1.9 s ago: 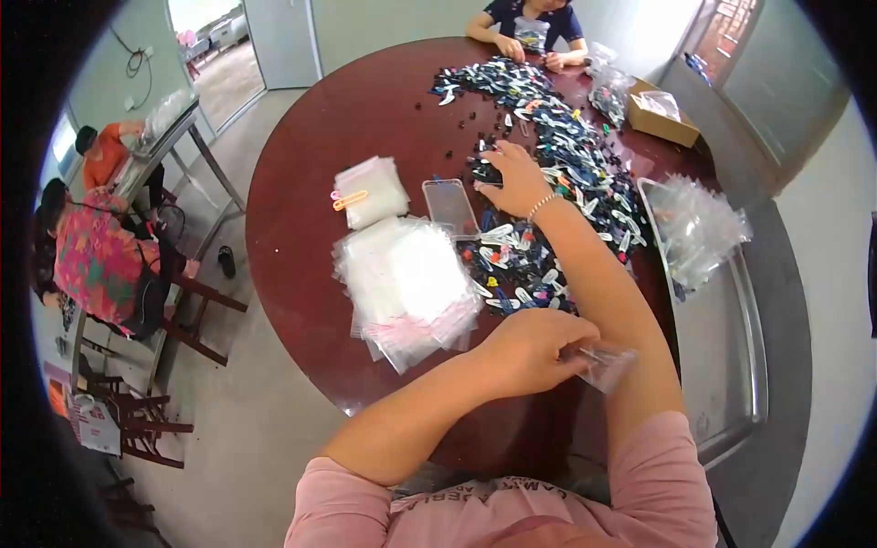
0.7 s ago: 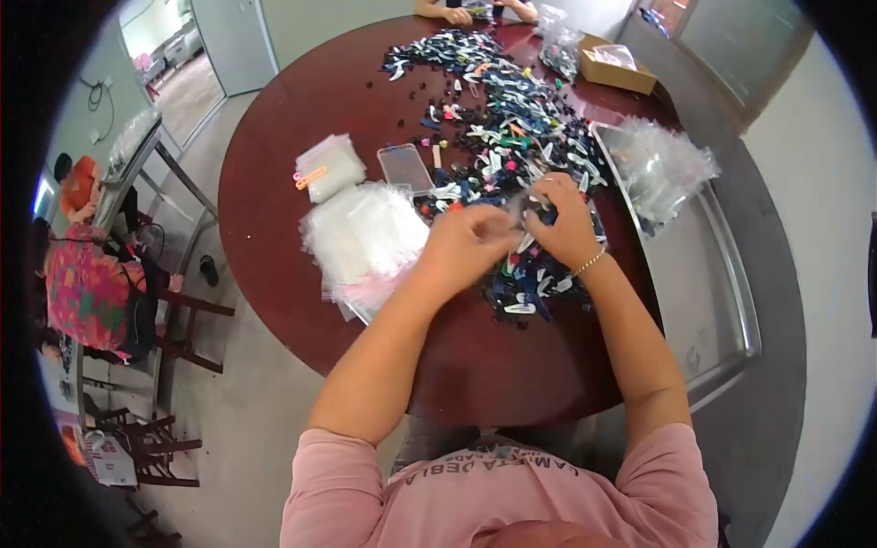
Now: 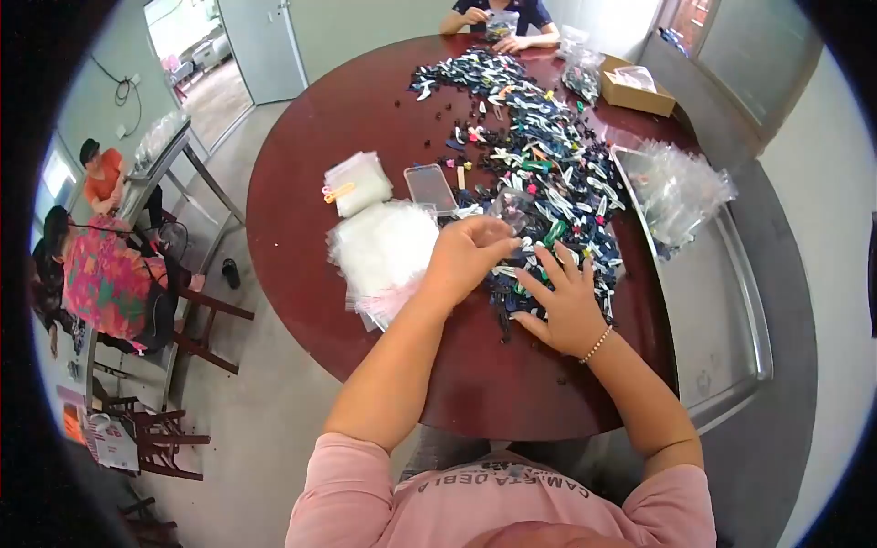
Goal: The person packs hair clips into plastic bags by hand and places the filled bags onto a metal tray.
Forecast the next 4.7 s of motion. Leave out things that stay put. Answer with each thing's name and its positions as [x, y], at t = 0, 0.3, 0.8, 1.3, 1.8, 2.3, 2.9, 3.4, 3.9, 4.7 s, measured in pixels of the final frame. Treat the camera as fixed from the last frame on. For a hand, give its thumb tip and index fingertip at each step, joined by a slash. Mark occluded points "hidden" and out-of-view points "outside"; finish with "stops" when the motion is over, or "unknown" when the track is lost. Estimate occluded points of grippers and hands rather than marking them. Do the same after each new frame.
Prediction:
small clear plastic bag: [513, 211] [513, 209] [500, 199] [508, 208] [513, 217] [516, 219] [527, 228] [541, 247] [538, 267] [527, 237]
left hand: [514, 245]/[507, 235] [514, 247]/[508, 236] [510, 236]/[502, 225] [515, 245]/[507, 233] [518, 250]/[509, 237] [516, 254]/[510, 239] [533, 264]/[525, 250] [540, 282]/[533, 263] [543, 299]/[542, 277] [539, 272]/[534, 262]
right hand: [520, 318]/[522, 276] [524, 251]/[528, 222] [524, 280]/[523, 247] [602, 335]/[617, 291] [583, 225]/[580, 217] [563, 201]/[562, 187] [599, 216]/[594, 213] [567, 248]/[562, 230] [556, 262]/[552, 248] [583, 241]/[584, 239]

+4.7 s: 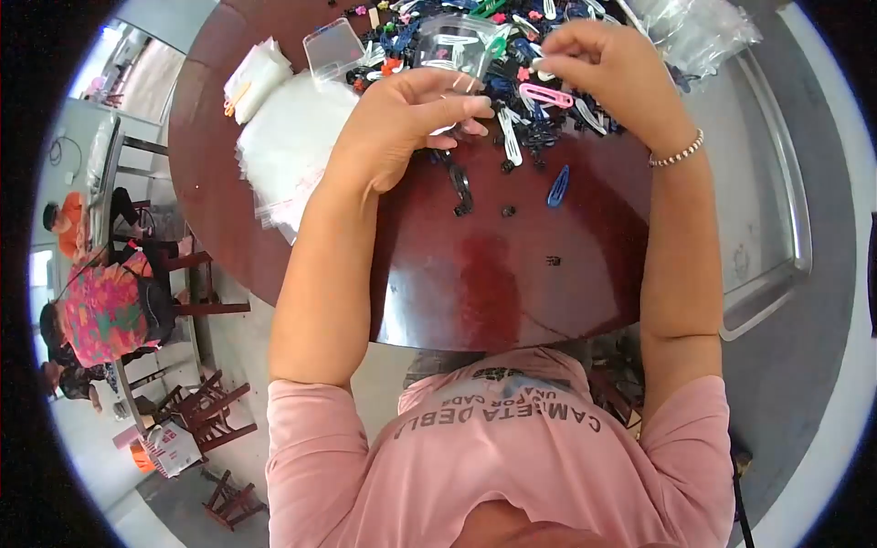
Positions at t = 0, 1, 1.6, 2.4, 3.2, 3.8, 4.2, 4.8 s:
small clear plastic bag: [454, 58] [493, 74] [443, 48] [492, 86] [492, 71] [488, 76] [510, 70] [487, 68]
pink hair clip: [545, 96] [545, 96] [544, 95] [515, 44] [508, 58] [504, 65] [534, 26] [501, 86]
left hand: [482, 105]/[479, 94] [496, 107]/[505, 111] [465, 73]/[476, 80] [508, 120]/[513, 114] [505, 115]/[510, 110] [499, 113]/[505, 107] [498, 120]/[507, 109] [496, 112]/[505, 96]
right hand: [550, 50]/[554, 49] [543, 24]/[543, 7] [560, 95]/[563, 84] [516, 47]/[515, 13] [526, 33]/[521, 24] [523, 42]/[518, 32] [566, 5]/outside [507, 58]/[506, 64]

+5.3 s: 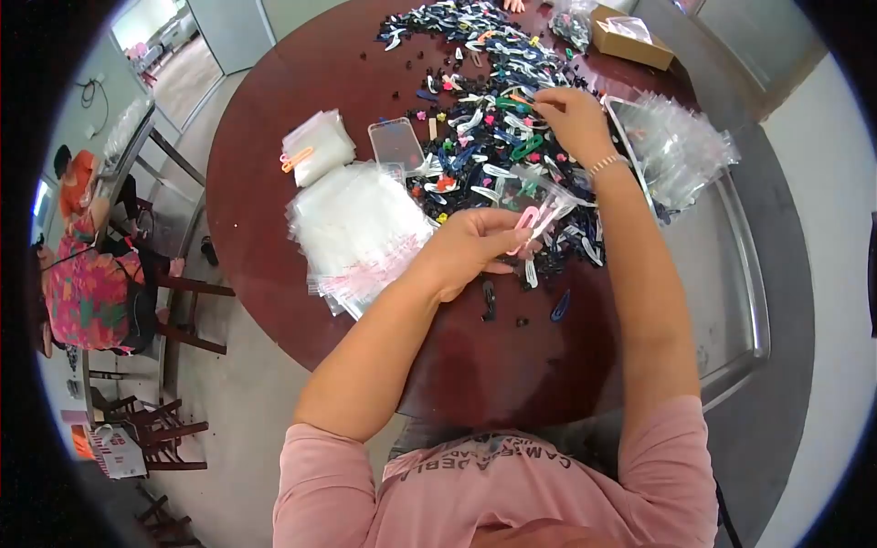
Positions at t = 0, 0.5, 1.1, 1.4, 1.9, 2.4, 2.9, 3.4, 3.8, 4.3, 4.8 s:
small clear plastic bag: [537, 205] [529, 204] [532, 209] [542, 221] [545, 232] [542, 230] [533, 237] [631, 206] [675, 206] stops
pink hair clip: [525, 226] [520, 221] [518, 224] [528, 235] [533, 243] [534, 242] [529, 236] [632, 198] [685, 210] [674, 210] [674, 210]
orange hair clip: [523, 100] [548, 125] [585, 167] [566, 194] [542, 203] [553, 200] [515, 225] [612, 186] [672, 216] [671, 223] [671, 223]
left hand: [527, 233]/[534, 230] [522, 225]/[524, 230] [522, 233]/[524, 232] [530, 249]/[533, 242] [534, 259]/[535, 252] [535, 257]/[536, 248] [532, 242]/[538, 237] [527, 235]/[530, 225] [535, 249]/[537, 241] [539, 250]/[537, 245] [555, 284]/[532, 281]
right hand: [536, 104]/[536, 99] [539, 93]/[538, 90] [600, 186]/[591, 161] [585, 203]/[582, 192] [575, 207]/[572, 193] [586, 200]/[590, 195] [578, 195]/[579, 167] [661, 163]/[648, 171] [695, 193]/[697, 210] [690, 161]/[695, 153] [416, 258]/[418, 215]

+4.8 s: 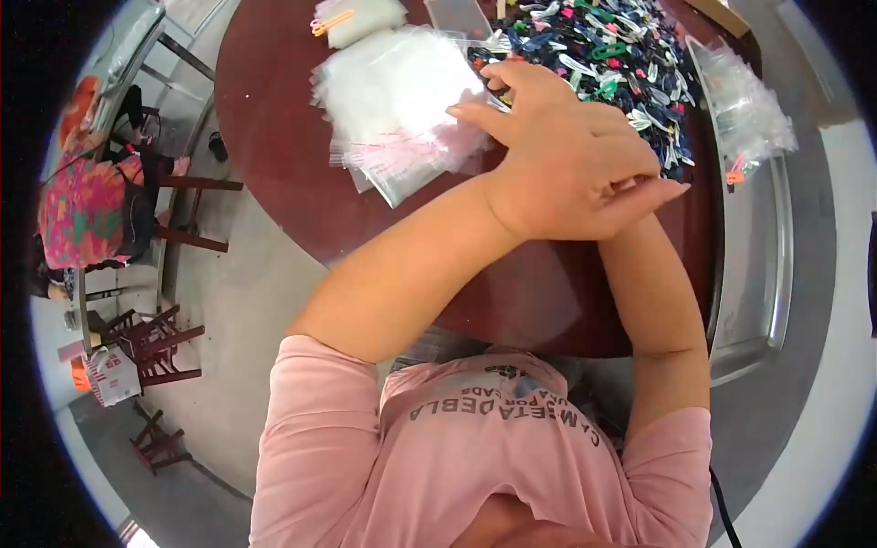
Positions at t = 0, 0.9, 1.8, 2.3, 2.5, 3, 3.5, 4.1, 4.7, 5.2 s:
small clear plastic bag: hidden [619, 149] [612, 139] [614, 146] [627, 145] [631, 149] [637, 124] [634, 105] [605, 91] [607, 96]
left hand: [665, 192]/[640, 180] [603, 138]/[595, 115] [608, 136]/[595, 138] [613, 149]/[600, 149] [614, 144]/[609, 143] [628, 135]/[627, 147] [626, 94]/[627, 110] [618, 159]/[620, 132] [604, 136]/[594, 116] [601, 140]/[590, 121]
right hand: [478, 132]/[486, 85] [618, 128]/[613, 101] [645, 129]/[655, 117] [648, 149]/[640, 124] [675, 186]/[664, 111] [640, 187]/[633, 179] [647, 147]/[623, 129] [651, 154]/[647, 128] [626, 185]/[618, 157] [612, 191]/[607, 173]

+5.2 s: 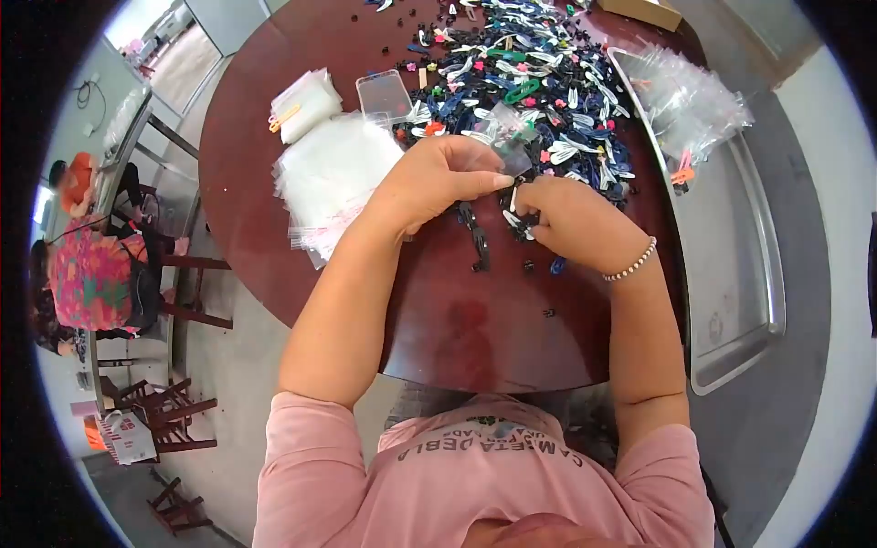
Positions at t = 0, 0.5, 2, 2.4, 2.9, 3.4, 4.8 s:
small clear plastic bag: [504, 140] [505, 140] [484, 129] [515, 153] [455, 110] [467, 110] [508, 144]
left hand: [503, 183]/[497, 167] [505, 184]/[499, 171] [500, 162]/[494, 154] [511, 191]/[508, 175] [478, 136]/[477, 133] [480, 139]/[481, 137] [504, 186]/[527, 161]
right hand: [537, 227]/[527, 212] [529, 236]/[519, 223] [530, 259]/[537, 245] [555, 157]/[564, 145] [491, 233]/[497, 214] [484, 228]/[493, 219] [521, 187]/[516, 141]

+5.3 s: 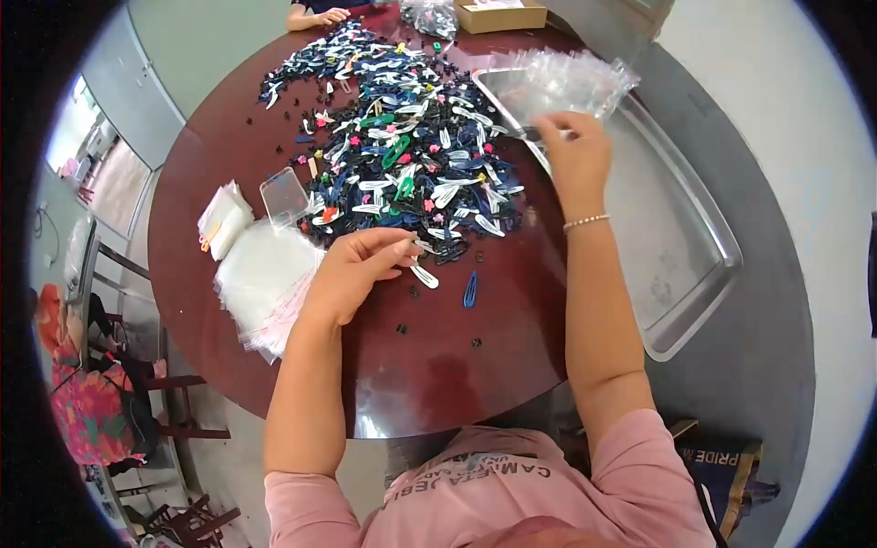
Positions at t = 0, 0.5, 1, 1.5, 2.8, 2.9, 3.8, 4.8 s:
small clear plastic bag: [537, 116] [565, 131] hidden hidden hidden hidden hidden hidden
small clear plastic bag: hidden hidden hidden hidden [348, 224] [347, 213] [360, 207] [364, 203]
left hand: [400, 242]/[412, 238] [400, 244]/[410, 239] [410, 253]/[414, 245] [377, 243]/[369, 242] [349, 214]/[340, 203] [352, 216]/[339, 202] [358, 221]/[361, 226] [365, 235]/[363, 234]
right hand: [538, 119]/[549, 119] [563, 128]/[607, 116] [539, 121]/[578, 95] [326, 278]/[320, 258] [356, 224]/[348, 209] [363, 206]/[358, 195] [376, 185]/[377, 177] [366, 196]/[367, 188]

